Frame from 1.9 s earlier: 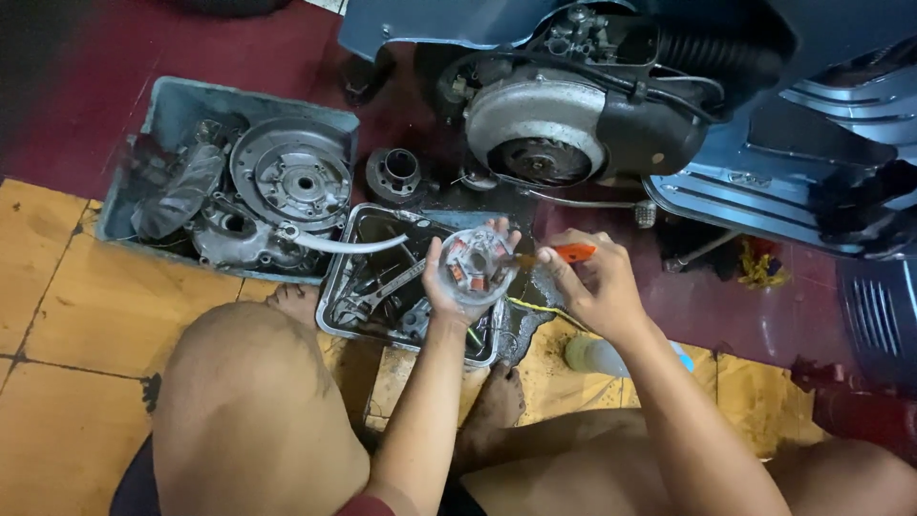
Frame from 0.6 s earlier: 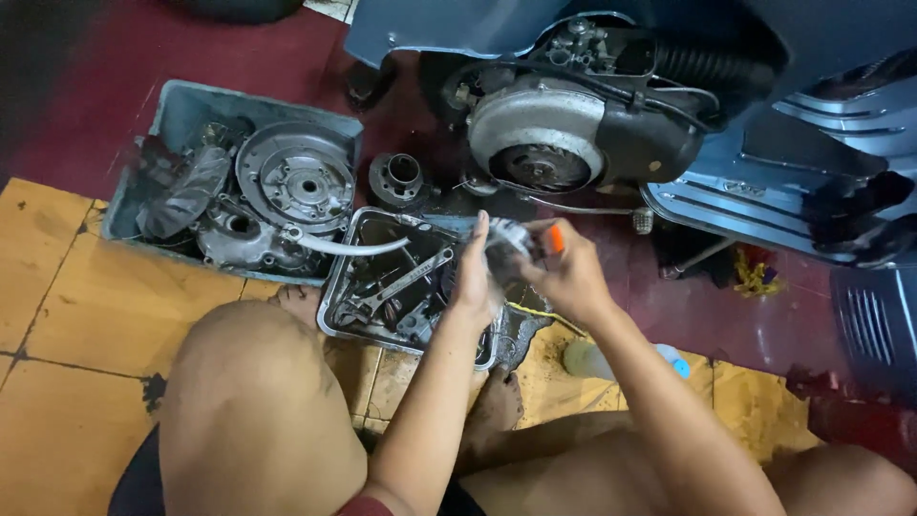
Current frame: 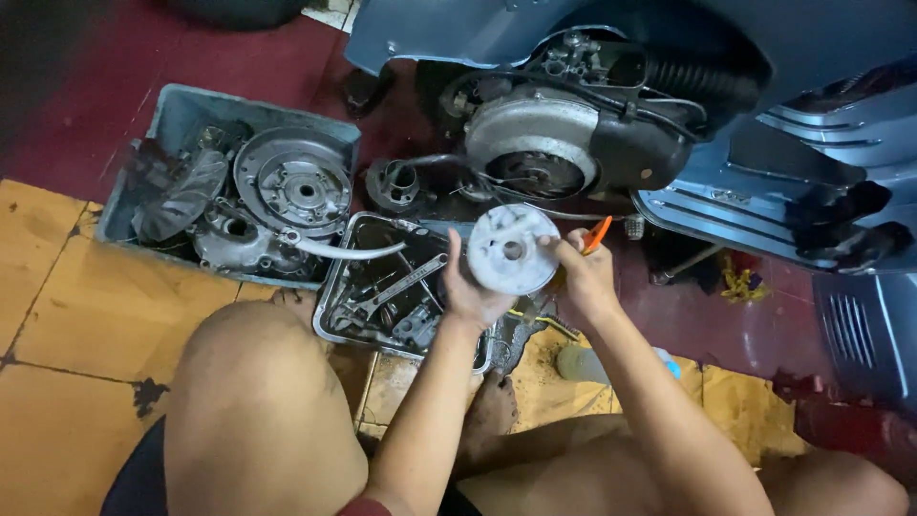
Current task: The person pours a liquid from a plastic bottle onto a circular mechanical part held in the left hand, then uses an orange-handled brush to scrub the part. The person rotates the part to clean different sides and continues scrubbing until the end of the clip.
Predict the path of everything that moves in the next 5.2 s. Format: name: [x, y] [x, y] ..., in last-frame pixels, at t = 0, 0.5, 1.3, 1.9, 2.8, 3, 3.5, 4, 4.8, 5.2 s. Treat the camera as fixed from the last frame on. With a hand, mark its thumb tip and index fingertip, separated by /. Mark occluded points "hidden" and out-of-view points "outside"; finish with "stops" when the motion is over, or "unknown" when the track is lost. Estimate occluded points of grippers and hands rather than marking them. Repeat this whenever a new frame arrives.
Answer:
round metal stator plate: [513, 249] [492, 261] [473, 261] [479, 264] [482, 264] [483, 262] [472, 260] [471, 264] [473, 262] [478, 264]
orange-handled brush: [593, 238] [580, 249] [542, 276] [535, 271] [528, 264] [524, 262] [537, 276] [556, 261] [528, 268] [531, 271]
left hand: [448, 226]/[507, 213] [442, 230]/[502, 219] [432, 235]/[470, 231] [441, 235]/[480, 231] [452, 231]/[483, 233] [453, 231]/[484, 231] [430, 231]/[473, 225] [428, 241]/[472, 229] [430, 234]/[477, 228] [438, 233]/[479, 230]
right hand: [545, 240]/[577, 256] [551, 245]/[554, 250] [536, 271]/[529, 284] [533, 264]/[520, 276] [523, 265]/[509, 261] [521, 266]/[509, 259] [536, 266]/[524, 281] [553, 262]/[550, 259] [525, 273]/[517, 265] [526, 274]/[518, 272]

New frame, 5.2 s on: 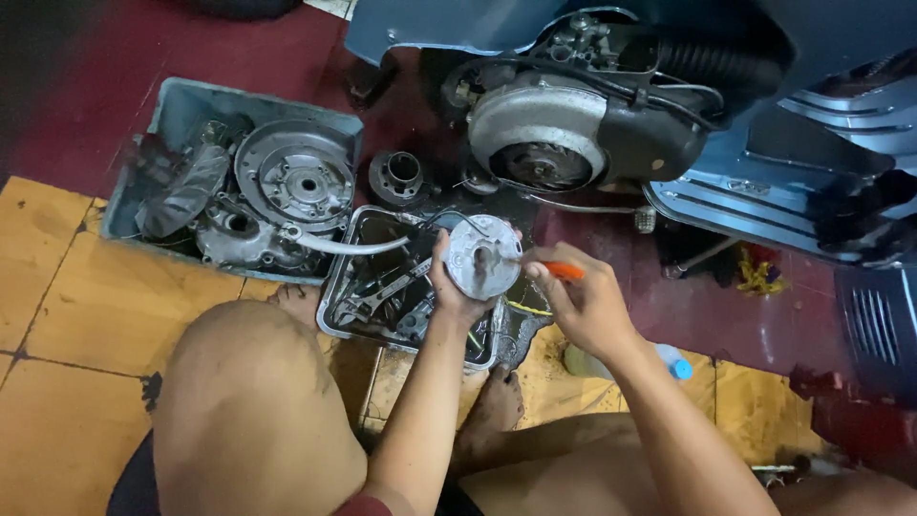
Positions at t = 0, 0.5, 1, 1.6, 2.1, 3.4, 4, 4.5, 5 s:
orange-handled brush: [536, 265] [549, 254] [548, 254] [544, 259] [524, 266] [535, 269] [556, 254] [533, 265] [531, 264]
left hand: [441, 225]/[484, 222] [442, 229]/[483, 225] [439, 229]/[486, 223] [429, 231]/[466, 222] [435, 226]/[464, 221] [435, 230]/[468, 223] [439, 231]/[478, 228] stops
right hand: [531, 268]/[522, 266] [546, 254]/[535, 249] [542, 254]/[539, 250] [537, 266]/[535, 263] [526, 258]/[512, 270] [535, 259]/[533, 286] [552, 255]/[549, 262] [532, 265]/[519, 264] [519, 275]/[518, 261]

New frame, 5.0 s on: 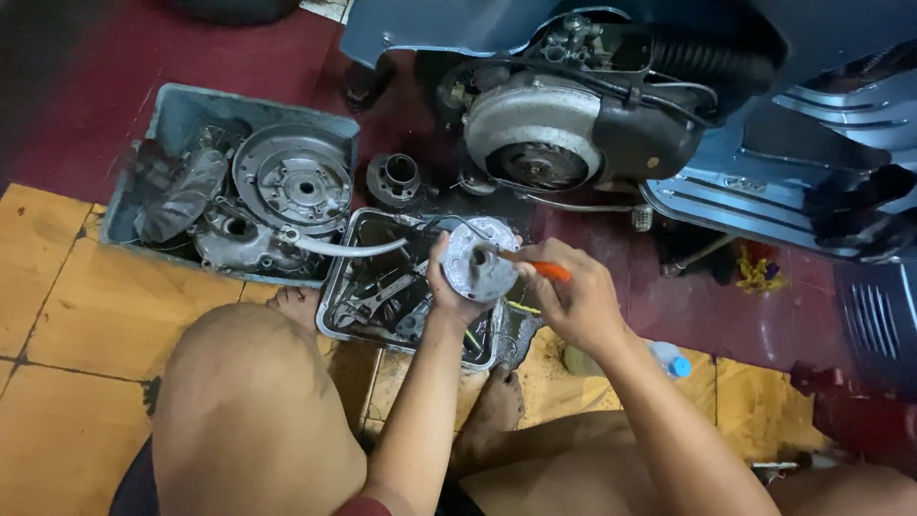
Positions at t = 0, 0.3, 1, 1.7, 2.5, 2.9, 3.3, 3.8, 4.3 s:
round metal stator plate: [480, 258] [482, 259] [477, 260] [476, 259] [491, 258] [491, 260] [488, 262] [433, 264] [374, 298]
orange-handled brush: [527, 262] [530, 268] [551, 247] [549, 261] [519, 269] [529, 265] [525, 259] [523, 284] [514, 289]
left hand: [446, 235]/[479, 230] [448, 236]/[481, 233] [435, 233]/[477, 226] [438, 234]/[477, 224] [458, 234]/[488, 235] [463, 232]/[491, 231] [459, 235]/[482, 236] [436, 259]/[429, 253] [384, 275]/[393, 276]
right hand: [516, 273]/[515, 259] [525, 271]/[518, 264] [553, 245]/[547, 246] [548, 265]/[546, 262] [515, 272]/[501, 270] [523, 267]/[513, 262] [521, 265]/[512, 255] [510, 289]/[507, 285] [501, 297]/[511, 305]

